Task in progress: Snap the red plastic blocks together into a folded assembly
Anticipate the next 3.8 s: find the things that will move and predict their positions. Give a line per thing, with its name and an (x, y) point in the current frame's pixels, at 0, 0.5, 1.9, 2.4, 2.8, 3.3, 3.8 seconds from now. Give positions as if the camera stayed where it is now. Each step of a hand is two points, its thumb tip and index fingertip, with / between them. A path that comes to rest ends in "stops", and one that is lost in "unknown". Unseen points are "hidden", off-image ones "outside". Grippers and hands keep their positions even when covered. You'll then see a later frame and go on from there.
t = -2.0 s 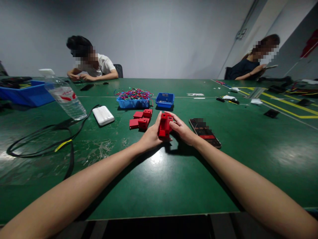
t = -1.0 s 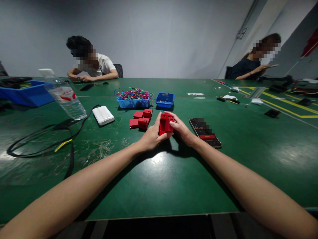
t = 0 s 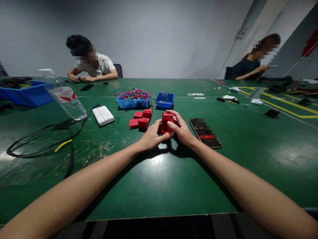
red plastic bracket block: (167, 123) (166, 123) (167, 125) (166, 125) (175, 120) (179, 120) (166, 127)
flat red plastic cover: (134, 123) (134, 123) (133, 125) (144, 143) (168, 150) (166, 130) hidden
left hand: (172, 133)/(168, 120) (171, 131)/(167, 122) (135, 118)/(130, 122) (144, 136)/(138, 141) (173, 142)/(166, 139) (167, 136)/(164, 129) (172, 142)/(162, 115)
right hand: (168, 123)/(166, 111) (166, 124)/(165, 113) (167, 119)/(167, 114) (166, 121)/(167, 115) (179, 111)/(178, 114) (187, 109)/(180, 113) (169, 117)/(166, 116)

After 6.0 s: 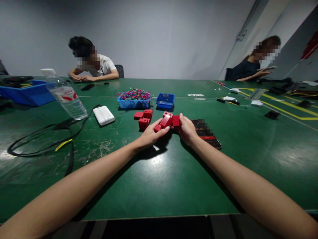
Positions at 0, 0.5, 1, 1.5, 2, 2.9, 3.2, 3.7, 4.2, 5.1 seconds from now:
red plastic bracket block: (164, 122) (161, 122) (160, 121) (162, 122) (158, 119) (159, 120) (160, 120) (160, 121) (160, 121) (158, 119)
left hand: (170, 129)/(170, 121) (166, 123)/(161, 117) (168, 130)/(163, 121) (169, 129)/(162, 123) (167, 124)/(162, 124) (169, 129)/(163, 127) (170, 130)/(163, 126) (170, 132)/(163, 126) (169, 133)/(163, 126) (169, 127)/(161, 124)
right hand: (178, 111)/(178, 118) (174, 124)/(177, 117) (183, 113)/(178, 114) (177, 113)/(177, 117) (179, 109)/(178, 116) (176, 112)/(179, 117) (173, 114)/(175, 117) (173, 115)/(174, 117) (168, 120)/(174, 114) (168, 120)/(175, 105)

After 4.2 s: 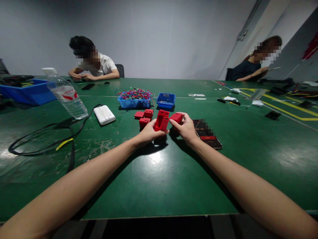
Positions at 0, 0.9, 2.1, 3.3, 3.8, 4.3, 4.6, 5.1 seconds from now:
red plastic bracket block: (161, 121) (160, 119) (164, 123) (166, 123) (167, 126) stops
flat red plastic cover: (176, 118) (177, 115) (169, 124) (166, 125) hidden hidden hidden hidden
left hand: (171, 133)/(165, 126) (171, 127)/(163, 124) (174, 136)/(166, 127) (172, 133)/(168, 125) (171, 141)/(169, 129) (169, 141)/(169, 132) (167, 140)/(168, 131) (166, 139)/(168, 131)
right hand: (170, 120)/(176, 114) (170, 119)/(177, 105) (163, 131)/(166, 118) (166, 124)/(166, 113) (163, 131)/(163, 117) (161, 132)/(161, 121) stops

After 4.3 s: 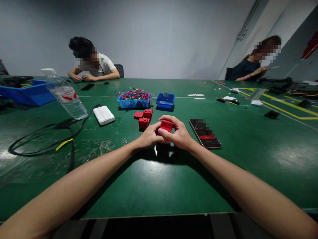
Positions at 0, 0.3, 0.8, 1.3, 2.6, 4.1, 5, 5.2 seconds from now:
red plastic bracket block: (166, 127) (165, 128) (166, 128) (166, 127) (165, 124) (184, 110) stops
red plastic bracket block: (145, 120) (145, 120) (145, 120) (145, 120) (145, 120) (145, 120) (162, 126) (160, 123)
left hand: (168, 140)/(167, 131) (166, 139)/(167, 130) (165, 139)/(167, 130) (164, 138)/(164, 133) (166, 136)/(163, 132) (167, 136)/(165, 132) (166, 134)/(166, 125) (164, 132)/(161, 126)
right hand: (159, 131)/(159, 121) (159, 130)/(160, 121) (159, 131)/(160, 121) (160, 130)/(160, 122) (161, 126)/(168, 113) (176, 123)/(178, 112) (169, 129)/(164, 127) (168, 127)/(165, 128)

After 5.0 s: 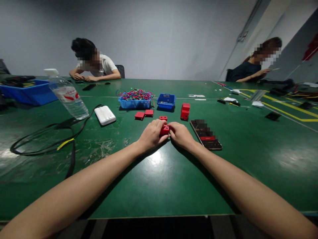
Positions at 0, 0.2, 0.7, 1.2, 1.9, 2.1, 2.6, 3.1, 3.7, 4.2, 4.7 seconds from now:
left hand: (168, 135)/(167, 126) (165, 133)/(163, 127) (168, 134)/(169, 129) (165, 126)/(165, 129) (163, 124)/(164, 128) (163, 124)/(164, 129) (163, 123)/(163, 130) stops

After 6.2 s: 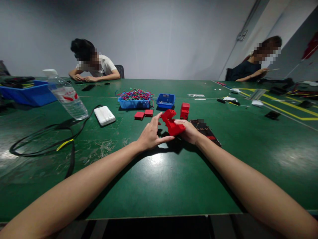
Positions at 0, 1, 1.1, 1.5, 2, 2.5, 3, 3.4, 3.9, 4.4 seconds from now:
red plastic bracket block: (172, 123) (166, 120) (166, 120) (173, 124) (175, 132) (167, 118) (166, 118) (164, 118) (167, 119) (164, 119)
left hand: (173, 138)/(164, 114) (167, 126)/(159, 113) (165, 125)/(160, 111) (167, 131)/(172, 117) (168, 136)/(175, 126) (165, 122)/(162, 117) (162, 116)/(159, 121) (163, 116)/(158, 125) (168, 125)/(160, 116) (160, 115)/(160, 126)
right hand: (171, 121)/(170, 124) (175, 115)/(171, 122) (175, 115)/(171, 122) (177, 115)/(174, 119) (172, 121)/(169, 122) (175, 112)/(173, 123) (175, 112)/(171, 125) (172, 115)/(170, 120) (175, 116)/(174, 121) (169, 124)/(169, 117)

